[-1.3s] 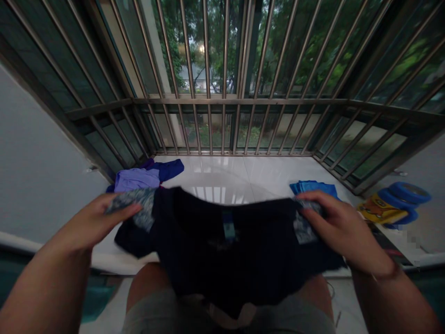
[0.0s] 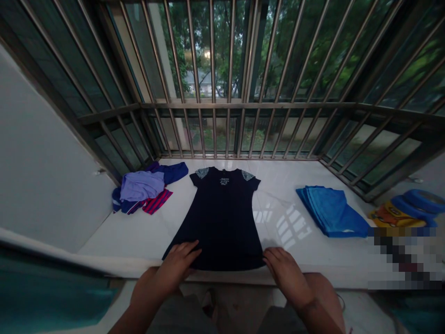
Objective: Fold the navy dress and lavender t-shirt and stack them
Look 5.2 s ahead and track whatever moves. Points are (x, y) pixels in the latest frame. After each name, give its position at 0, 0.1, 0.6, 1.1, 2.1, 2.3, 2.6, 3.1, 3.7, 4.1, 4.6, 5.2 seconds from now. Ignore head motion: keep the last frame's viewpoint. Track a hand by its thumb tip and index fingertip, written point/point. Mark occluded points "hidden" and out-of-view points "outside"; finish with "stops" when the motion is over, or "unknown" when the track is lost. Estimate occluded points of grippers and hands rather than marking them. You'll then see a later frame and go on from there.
navy dress: (222, 219) (225, 225) (231, 227) (232, 231) (236, 237) (236, 236) (234, 237) (232, 239) (226, 237) (230, 237) (231, 236) (233, 229)
left hand: (190, 268)/(201, 251) (192, 276)/(204, 268) (217, 247)/(219, 237) (220, 267)/(215, 242) (241, 215)/(241, 208) (241, 216)/(243, 213) (237, 215)/(242, 212) (238, 214)/(243, 213) (193, 205)/(187, 206) (218, 219)/(219, 213) (215, 198)/(210, 198) (212, 182)/(213, 179)
right hand: (266, 258)/(261, 257) (276, 273)/(269, 272) (265, 243)/(262, 234) (251, 264)/(249, 246) (263, 198)/(265, 198) (251, 207)/(250, 200) (245, 224)/(242, 217) (249, 244)/(248, 228) (250, 243)/(248, 230) (251, 243)/(247, 230) (254, 204)/(254, 203) (255, 184)/(254, 183)

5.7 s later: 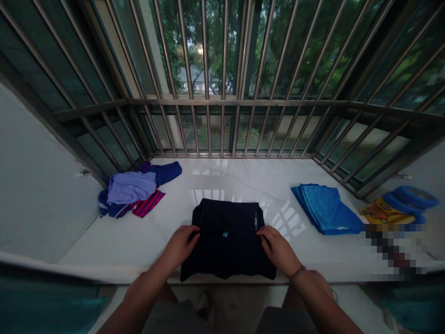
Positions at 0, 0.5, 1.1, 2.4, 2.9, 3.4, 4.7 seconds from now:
navy dress: (227, 239) (227, 240) (231, 234) (231, 228) (232, 234) stops
left hand: (198, 234)/(200, 230) (208, 211)/(208, 207) (205, 193)/(204, 191) (198, 242)/(197, 245) (189, 261)/(196, 257) (199, 241)/(195, 220) (193, 243)/(197, 235)
right hand: (263, 237)/(256, 235) (256, 228)/(254, 228) (248, 193)/(247, 191) (253, 245)/(249, 244) (255, 262)/(250, 254) (235, 264)/(227, 256) (266, 236)/(278, 237)

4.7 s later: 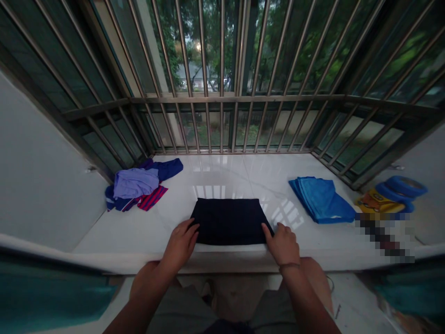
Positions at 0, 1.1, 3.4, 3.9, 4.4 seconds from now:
navy dress: (229, 221) (235, 225) (328, 204) (332, 204) (332, 204)
left hand: (195, 233)/(199, 226) (217, 214)/(217, 207) (211, 219)/(214, 216) (196, 206)/(200, 201) (153, 189)/(154, 185)
right hand: (264, 225)/(275, 226) (223, 242)/(215, 241) (332, 207)/(342, 207) (255, 233)/(254, 224) (257, 236)/(252, 227)

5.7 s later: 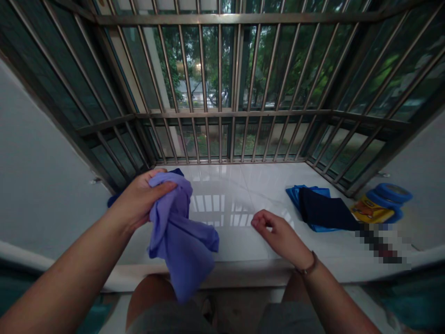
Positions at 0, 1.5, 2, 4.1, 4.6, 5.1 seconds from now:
lavender t-shirt: hidden (191, 201) (217, 246) (230, 307) (227, 285) (224, 258)
right hand: (252, 222)/(251, 223) (211, 252)/(206, 259) (221, 269)/(215, 270) unknown

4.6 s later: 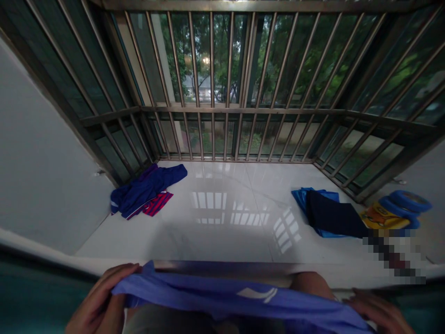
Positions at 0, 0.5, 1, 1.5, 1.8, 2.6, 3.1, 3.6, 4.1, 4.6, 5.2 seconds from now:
lavender t-shirt: (234, 289) (233, 266) (223, 222) (227, 228) (227, 231) (234, 233) (234, 233) (233, 234) (235, 234) (232, 235) (231, 234)

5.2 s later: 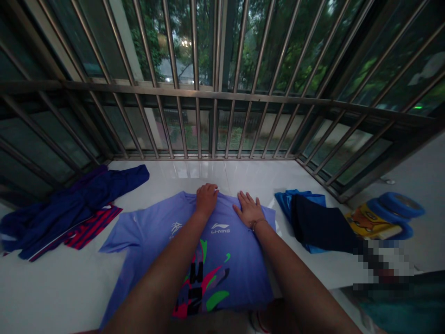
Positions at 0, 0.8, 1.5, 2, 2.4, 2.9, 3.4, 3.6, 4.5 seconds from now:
right hand: (233, 205)/(238, 194) (237, 199)/(238, 194) (229, 194)/(229, 195) stops

